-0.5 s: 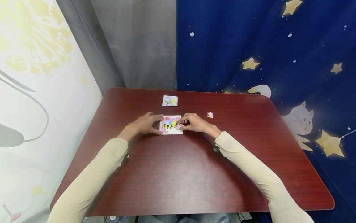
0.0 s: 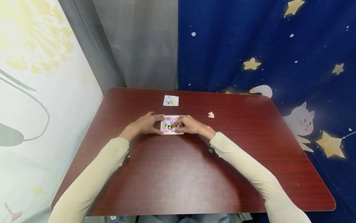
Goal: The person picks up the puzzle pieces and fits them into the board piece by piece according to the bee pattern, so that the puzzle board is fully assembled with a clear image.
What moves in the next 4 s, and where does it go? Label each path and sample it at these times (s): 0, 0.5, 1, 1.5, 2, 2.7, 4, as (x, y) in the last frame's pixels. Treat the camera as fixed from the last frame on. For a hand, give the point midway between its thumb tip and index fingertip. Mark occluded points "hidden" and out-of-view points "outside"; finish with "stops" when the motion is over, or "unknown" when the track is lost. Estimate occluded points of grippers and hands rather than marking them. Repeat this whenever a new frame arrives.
right hand: (170, 129) (168, 129) (168, 130) (168, 130) (169, 130) (183, 117) (208, 115)

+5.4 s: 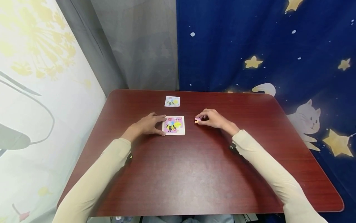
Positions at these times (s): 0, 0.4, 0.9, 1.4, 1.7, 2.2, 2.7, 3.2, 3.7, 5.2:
pink and yellow puzzle piece: (198, 121) (192, 123) (187, 124) (184, 126) (182, 128) (181, 129) stops
right hand: (194, 121) (188, 123) (183, 125) (180, 126) (179, 128) (178, 129) (176, 130) stops

